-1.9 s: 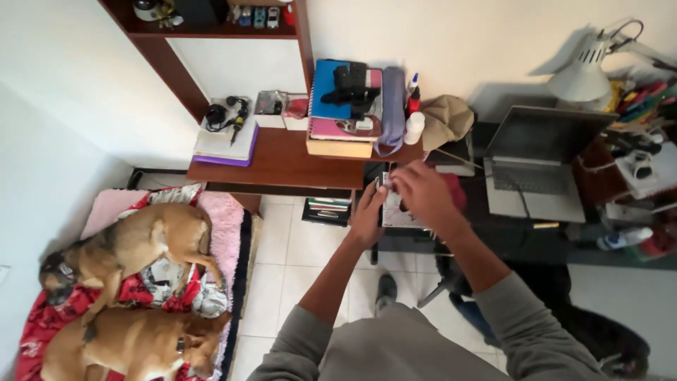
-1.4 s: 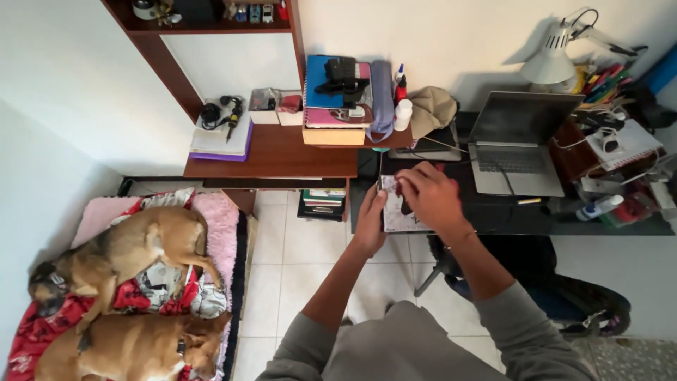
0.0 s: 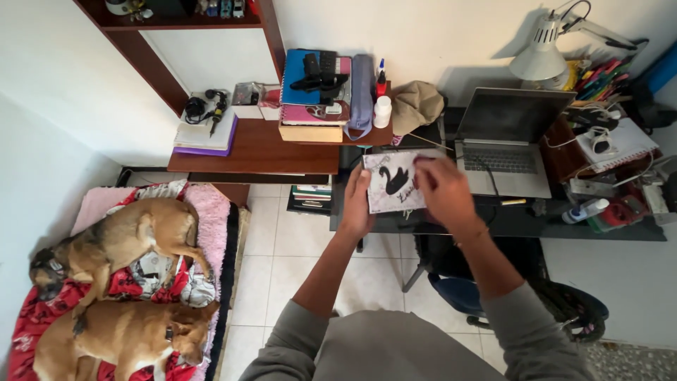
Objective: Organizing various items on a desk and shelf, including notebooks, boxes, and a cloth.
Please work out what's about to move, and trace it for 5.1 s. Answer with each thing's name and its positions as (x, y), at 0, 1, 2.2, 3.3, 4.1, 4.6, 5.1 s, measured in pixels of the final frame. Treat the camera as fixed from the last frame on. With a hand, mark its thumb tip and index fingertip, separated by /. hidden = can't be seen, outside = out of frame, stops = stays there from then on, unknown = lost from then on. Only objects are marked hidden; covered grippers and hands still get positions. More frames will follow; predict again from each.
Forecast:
small box with black swan lid: (395, 181) (391, 175) (396, 190) (274, 160) (231, 130) (241, 117) (246, 117)
maroon cloth: (425, 165) (418, 218) (453, 223) (422, 182) stops
left hand: (368, 172)/(371, 161) (379, 177)/(376, 170) (383, 193)/(384, 178) (266, 168)/(262, 169) (224, 147)/(223, 146) (235, 135)/(239, 141) (239, 136)/(243, 140)
right hand: (415, 170)/(414, 168) (435, 190)/(442, 185) (449, 189)/(442, 182) (290, 166)/(297, 162) (247, 140)/(253, 145) (250, 124)/(257, 128) (259, 122)/(264, 127)

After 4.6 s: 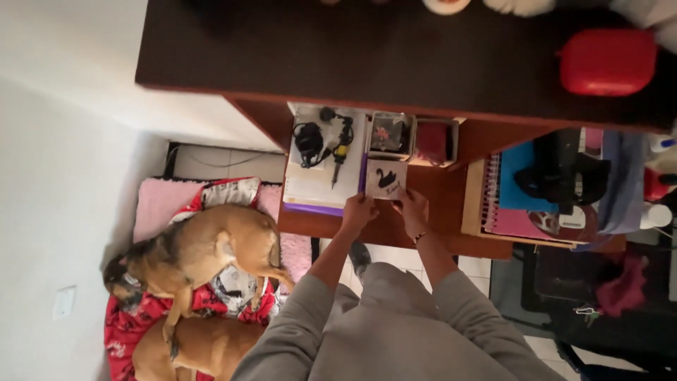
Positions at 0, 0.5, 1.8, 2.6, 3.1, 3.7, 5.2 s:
left hand: (371, 197)/(369, 197) (369, 189)/(370, 191) (347, 287)/(347, 270) (372, 364)/(370, 364) outside (586, 340)/(568, 323) (572, 344)/(562, 331)
right hand: (399, 189)/(401, 189) (403, 179)/(405, 179) (415, 288)/(414, 282) outside outside outside outside/(625, 377)

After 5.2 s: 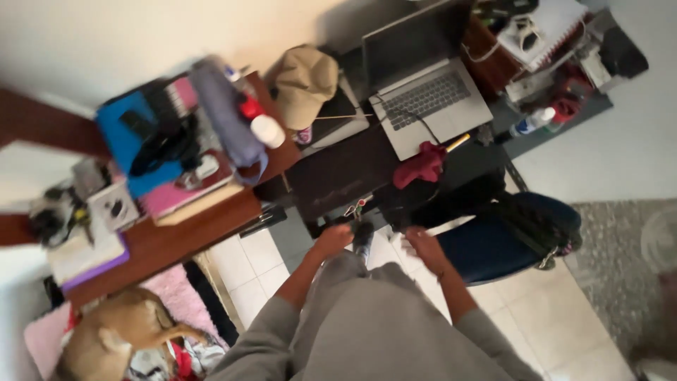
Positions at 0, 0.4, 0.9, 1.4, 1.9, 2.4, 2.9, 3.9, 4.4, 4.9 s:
black strap mount: (166, 143) (166, 143) (166, 143) (166, 143) (166, 143) (165, 144) (166, 132) (301, 279) (348, 220) (366, 167)
left hand: (354, 237)/(351, 230) (313, 319)/(314, 320) (281, 352)/(284, 353) (218, 327)/(220, 317) (165, 224)/(165, 213) (147, 161)/(168, 174) (137, 186)/(148, 173) (234, 357)/(245, 309) (313, 223)/(311, 213) (358, 141)/(350, 133)
right hand: (404, 236)/(403, 236) (394, 324)/(392, 318) (377, 325)/(375, 325) (255, 298)/(259, 298) (147, 154)/(151, 146) (128, 132)/(153, 122) (121, 133)/(141, 121) (289, 294)/(296, 278) (357, 228)/(370, 210) (368, 162)/(381, 156)

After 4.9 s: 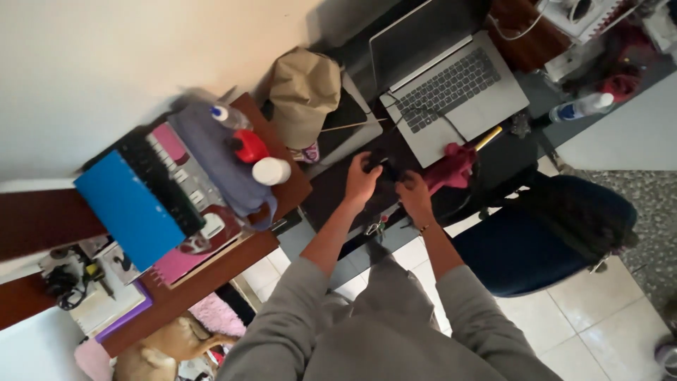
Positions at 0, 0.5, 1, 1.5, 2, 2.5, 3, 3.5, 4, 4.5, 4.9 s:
black strap mount: (387, 173) (402, 165) (380, 158) stops
white pill bottle: (271, 171) (271, 171) (271, 171) (273, 172) (331, 221) (362, 193) (409, 191) (413, 194) (402, 178) (400, 183) (397, 187)
red bottle with black cap: (249, 146) (249, 146) (249, 146) (249, 146) (249, 146) (243, 157) (292, 154) (358, 173) (360, 163) (358, 171) (335, 185)
left hand: (382, 166)/(370, 154) (400, 177)/(388, 151) (333, 205)/(332, 186) (239, 296)/(235, 278) (278, 291)/(279, 272) (244, 180)/(227, 162) (288, 151)/(284, 140) (361, 168)/(358, 161) (365, 157)/(361, 150) (360, 173)/(353, 155) (270, 171)/(254, 157)
right hand: (395, 184)/(407, 172) (406, 175)/(417, 161) (356, 174)/(359, 158) (268, 182)/(267, 158) (322, 226)/(337, 199) (359, 198)/(374, 175) (409, 197)/(426, 176) (407, 199)/(421, 178) (397, 185)/(408, 165) (389, 191)/(408, 157) (313, 155)/(320, 131)

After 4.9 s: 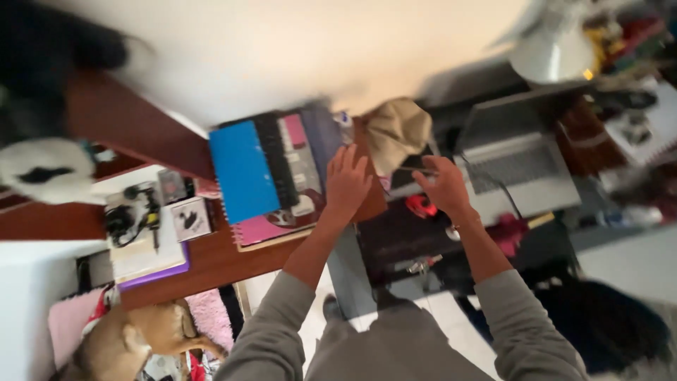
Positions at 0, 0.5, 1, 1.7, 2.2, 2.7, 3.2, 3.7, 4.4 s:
clear glue bottle with blue tip: (344, 124) (344, 122) (413, 159) (441, 233) (437, 229) stops
lavender pencil case: (326, 140) (323, 139) (331, 145) (331, 158) (331, 154) (340, 174) (408, 250) (472, 270) (432, 171)
left hand: (371, 177)/(365, 160) (352, 175)/(341, 160) (369, 191)/(359, 177) (394, 238)/(389, 228) (350, 190)/(327, 187) (346, 176)/(341, 180) (424, 260)/(415, 263) (430, 238)/(451, 226) (406, 177)/(402, 172)
right hand: (412, 175)/(423, 159) (340, 126)/(343, 114) (420, 157)/(427, 148) (446, 231)/(449, 223) (434, 219)/(447, 201) (388, 211)/(394, 192) (420, 279)/(429, 254) (502, 274)/(504, 257) (467, 153)/(458, 145)

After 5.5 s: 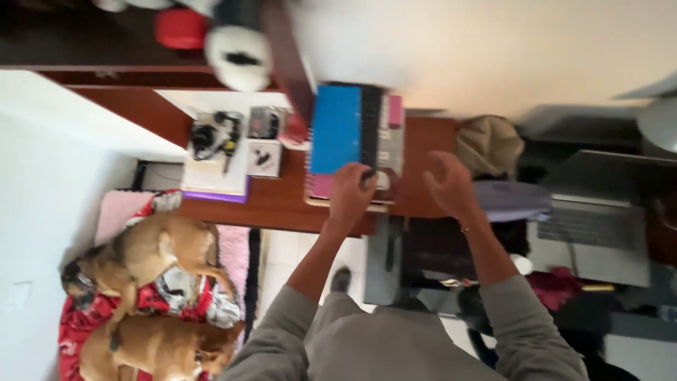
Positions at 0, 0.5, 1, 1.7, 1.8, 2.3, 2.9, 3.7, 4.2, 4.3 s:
thin blue booklet: (336, 129) (338, 132) (367, 173) (451, 273) (445, 280) (432, 253) (420, 249) stops
beige and green paper cards: hidden hidden (332, 125) (332, 125) (332, 125) (332, 125) (332, 125) (331, 126) (334, 150) (339, 159)
left hand: (377, 177)/(369, 168) (320, 172)/(319, 169) (328, 204)/(332, 191) (417, 288)/(416, 281) (417, 295)/(416, 287) (400, 273)/(393, 265) (381, 241)/(383, 229) (328, 178)/(329, 147) (322, 189)/(331, 178) (323, 199)/(332, 185)
right hand: (426, 173)/(431, 153) (341, 181)/(350, 161) (367, 192)/(383, 190) (453, 303)/(460, 299) (453, 307)/(458, 303) (439, 284)/(440, 279) (422, 221)/(425, 215) (316, 155)/(329, 149) (321, 167)/(352, 165) (326, 173)/(355, 170)

